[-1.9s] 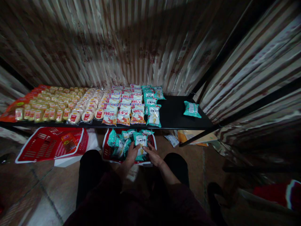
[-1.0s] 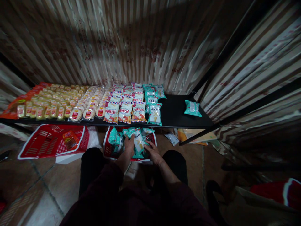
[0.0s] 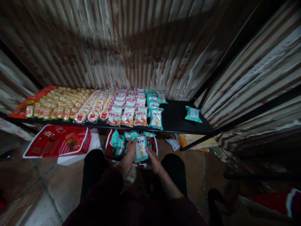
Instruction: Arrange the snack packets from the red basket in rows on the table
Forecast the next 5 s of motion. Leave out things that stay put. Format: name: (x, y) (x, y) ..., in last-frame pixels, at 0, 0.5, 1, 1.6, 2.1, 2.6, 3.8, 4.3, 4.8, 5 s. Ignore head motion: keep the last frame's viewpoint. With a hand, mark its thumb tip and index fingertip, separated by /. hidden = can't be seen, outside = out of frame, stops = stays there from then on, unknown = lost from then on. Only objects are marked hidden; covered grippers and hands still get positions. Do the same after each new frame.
teal snack packet: (141, 149) (143, 143) (140, 145) (142, 143) (141, 144) (147, 143) (156, 142) (167, 135) (177, 125) (179, 120)
left hand: (137, 137)/(135, 140) (142, 143)/(138, 139) (142, 144)/(139, 142) (142, 142)/(141, 140) (142, 144)/(141, 140) (143, 146)/(145, 141) (155, 150)/(151, 144) (166, 144)/(161, 137) (174, 133)/(172, 127) (175, 128)/(171, 122)
right hand: (147, 149)/(144, 147) (148, 148)/(151, 140) (148, 148)/(148, 142) (148, 148)/(149, 143) (148, 150)/(145, 143) (146, 148)/(148, 142) (160, 146)/(157, 141) (171, 140)/(167, 136) (182, 126)/(178, 126) (183, 122)/(179, 121)

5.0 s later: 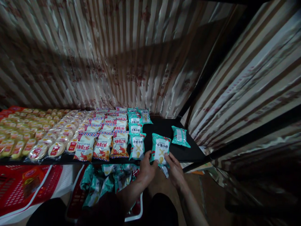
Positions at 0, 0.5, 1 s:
teal snack packet: (161, 149) (158, 137) (155, 128)
left hand: (156, 161)/(153, 151) (158, 155)/(153, 139) (158, 145)/(152, 132)
right hand: (165, 153)/(162, 149) (162, 139)/(160, 138) (159, 129)/(159, 129)

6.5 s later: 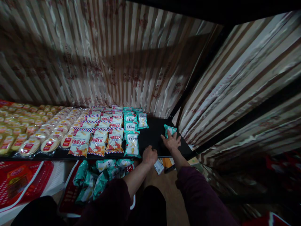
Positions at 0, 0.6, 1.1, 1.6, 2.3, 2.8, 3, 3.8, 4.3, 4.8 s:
teal snack packet: (170, 132) (159, 141) (156, 153) (151, 162) (123, 177) (121, 187) (118, 187) (102, 188) (101, 196) (103, 198)
left hand: (154, 150)/(152, 147) (154, 152)/(153, 149) (154, 156)/(153, 151) (150, 172)/(150, 157) (122, 183)/(122, 172) (119, 190)/(119, 180) (116, 188)/(116, 179) (114, 189)/(110, 172) (106, 192)/(109, 177) (108, 193)/(112, 179)
right hand: (163, 136)/(167, 131) (158, 150)/(160, 143) (158, 162)/(159, 154) (159, 168)/(154, 165) (129, 182)/(131, 171) (127, 180)/(127, 175) (124, 179)/(125, 173) (118, 186)/(117, 172) (117, 188)/(117, 177) (119, 191)/(119, 180)

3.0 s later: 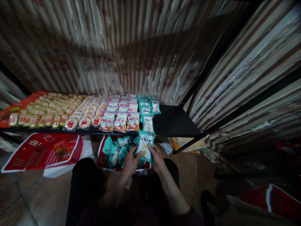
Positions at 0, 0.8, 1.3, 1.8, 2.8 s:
teal snack packet: (145, 147) (137, 144) (137, 148) (138, 150) (154, 142)
left hand: (141, 152)/(140, 147) (142, 149)/(136, 141) (137, 150)/(136, 143) (137, 151)/(138, 145) (149, 146)/(147, 138)
right hand: (148, 144)/(147, 143) (144, 147)/(142, 141) (143, 150)/(141, 144) (145, 151)/(143, 146) (157, 153)/(158, 143)

